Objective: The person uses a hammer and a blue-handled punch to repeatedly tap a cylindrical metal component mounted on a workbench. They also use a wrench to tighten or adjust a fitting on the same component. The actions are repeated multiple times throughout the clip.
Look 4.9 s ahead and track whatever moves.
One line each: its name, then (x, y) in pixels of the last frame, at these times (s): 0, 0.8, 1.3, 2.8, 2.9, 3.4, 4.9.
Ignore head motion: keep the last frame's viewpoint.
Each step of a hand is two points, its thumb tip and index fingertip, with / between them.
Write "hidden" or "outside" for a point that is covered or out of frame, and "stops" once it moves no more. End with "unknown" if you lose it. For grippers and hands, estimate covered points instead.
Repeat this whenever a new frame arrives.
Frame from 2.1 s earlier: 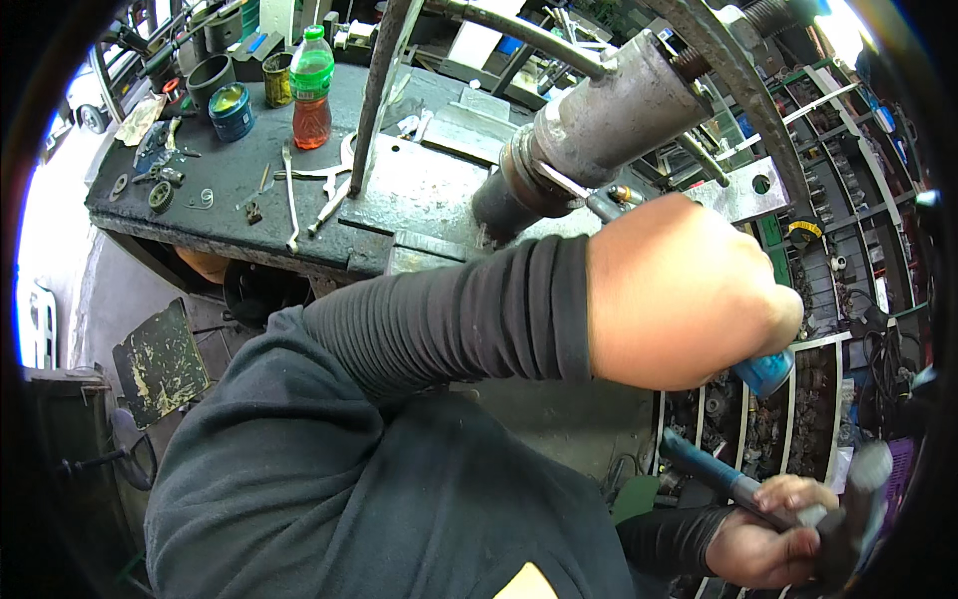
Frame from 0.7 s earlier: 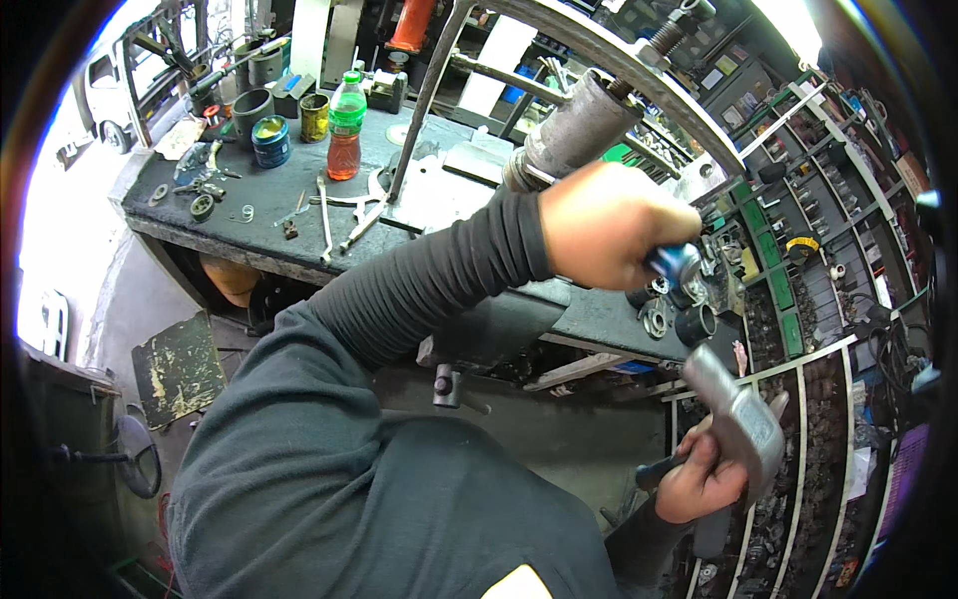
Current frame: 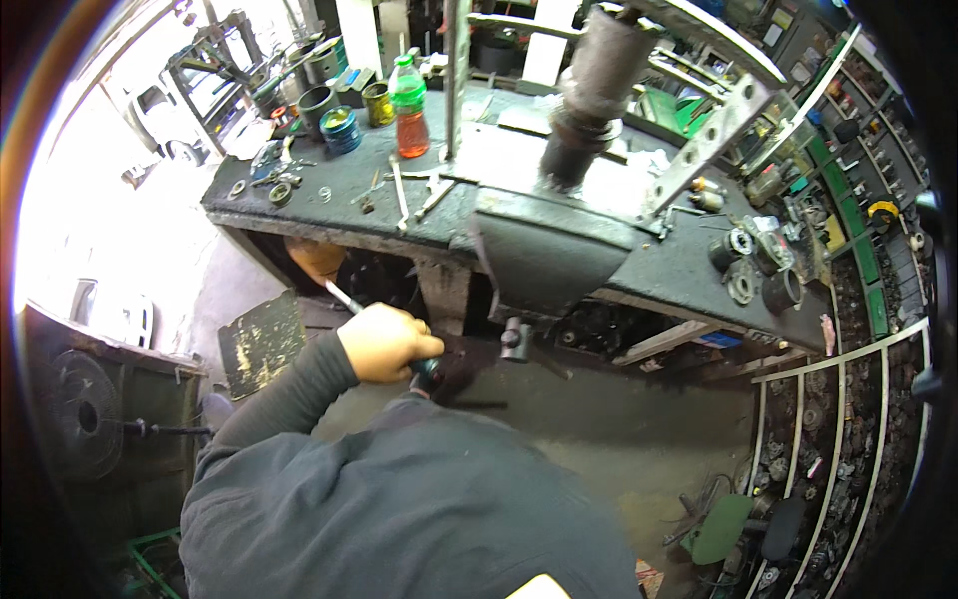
blue-handled punch: (386, 335) (350, 198) stops
claw hammer with blue handle: (539, 309) (419, 274) (355, 177) (329, 208) stops
steel wrench with a bent tip: (398, 192) (398, 192) (398, 192) (457, 366) (466, 381) (624, 349) (666, 280)
left hand: (408, 366)/(424, 354) (342, 200)/(359, 197) (286, 253)/(293, 243) (436, 352)/(478, 337) (454, 371)/(498, 356) (602, 325)/(630, 316) (634, 275)/(624, 253)
right hand: (614, 450)/(618, 443) (412, 291)/(418, 265) (365, 187)/(369, 164) (457, 368)/(461, 345) (475, 382)/(479, 359) (581, 543)/(627, 488) (668, 439)/(690, 428)

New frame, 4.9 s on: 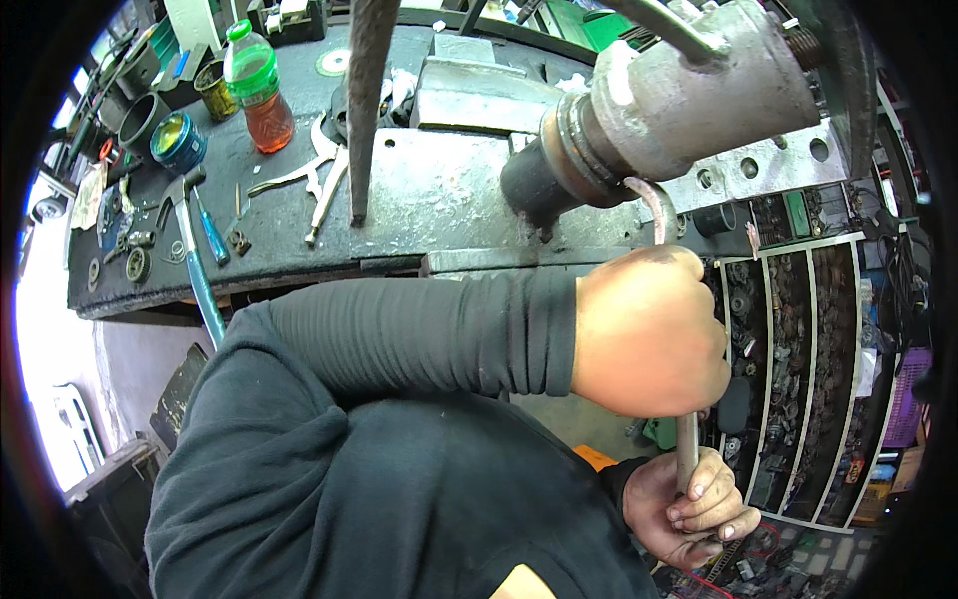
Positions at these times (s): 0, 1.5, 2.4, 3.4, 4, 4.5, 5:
steel wrench with a bent tip: (681, 352) (693, 362) (697, 371) (700, 360) (707, 353) (713, 351) (735, 349)
left hand: (667, 386)/(661, 368) (667, 395)/(664, 370) (668, 410)/(670, 392) (672, 401)/(670, 383) (672, 412)/(681, 382) (678, 417)/(685, 390) (702, 410)/(704, 383)
right hand: (708, 550)/(719, 532) (720, 588)/(715, 562) outside/(706, 576) (701, 574)/(693, 543) (709, 574)/(699, 543) (713, 576)/(704, 545) (760, 590)/(743, 558)

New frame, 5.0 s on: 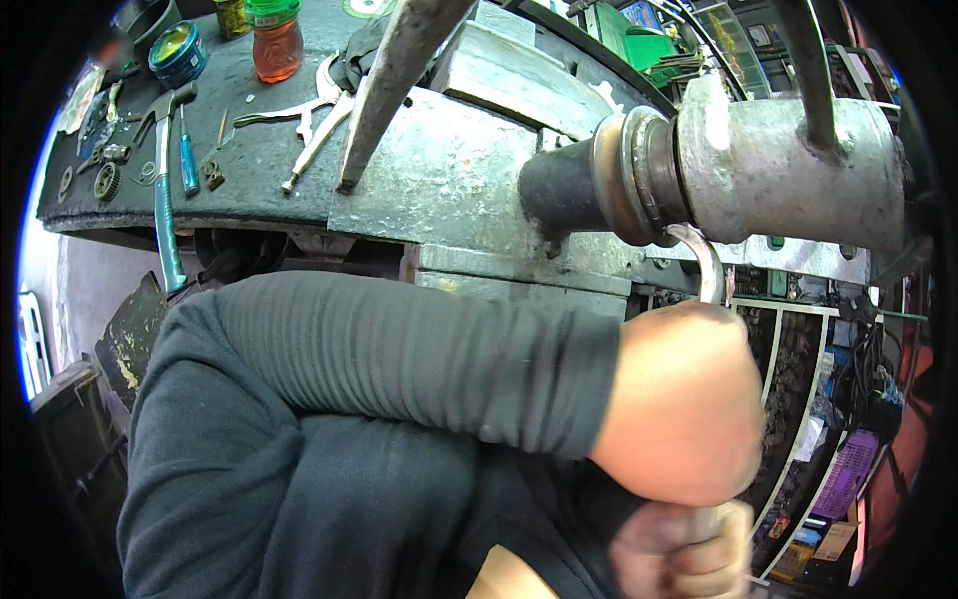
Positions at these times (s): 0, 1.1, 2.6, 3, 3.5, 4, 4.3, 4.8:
steel wrench with a bent tip: (711, 412) (682, 420) (678, 425) (683, 406) (645, 440) (625, 417) stops
left hand: (672, 470)/(682, 447) (653, 460)/(659, 444) (644, 472)/(650, 452) (668, 438)/(661, 419) (629, 441)/(639, 435) (616, 428)/(620, 418) stops
right hand: outside outside/(644, 598) outside outside outside/(610, 589) (607, 592)/(599, 560) (612, 587)/(601, 570) (601, 569)/(596, 553)

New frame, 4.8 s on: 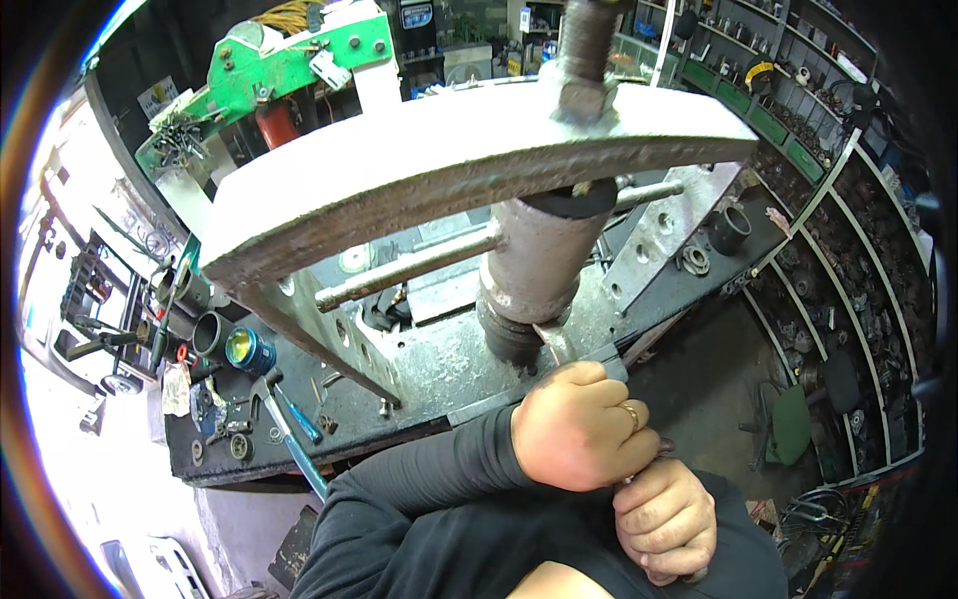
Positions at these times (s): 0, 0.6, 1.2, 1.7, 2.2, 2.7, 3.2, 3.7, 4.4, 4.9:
steel wrench with a bent tip: (617, 446) (618, 447) (633, 430) (626, 438) (618, 447) (636, 432) (642, 419) (646, 416) stops
left hand: (626, 452)/(614, 445) (631, 444)/(621, 436) (652, 438)/(640, 431) (645, 443)/(635, 435) (622, 460)/(617, 453) (647, 439)/(641, 432) (654, 425)/(650, 420) (653, 426)/(652, 418) (672, 421)/(658, 414) (664, 436)/(651, 430)
right hand: (645, 564)/(648, 554) (648, 551)/(643, 540) (714, 546)/(701, 537) (699, 553)/(696, 546) (658, 582)/(656, 565) (695, 539)/(694, 535) (718, 523)/(713, 517) (730, 515)/(722, 511) (733, 513)/(735, 512) (718, 538)/(722, 523)

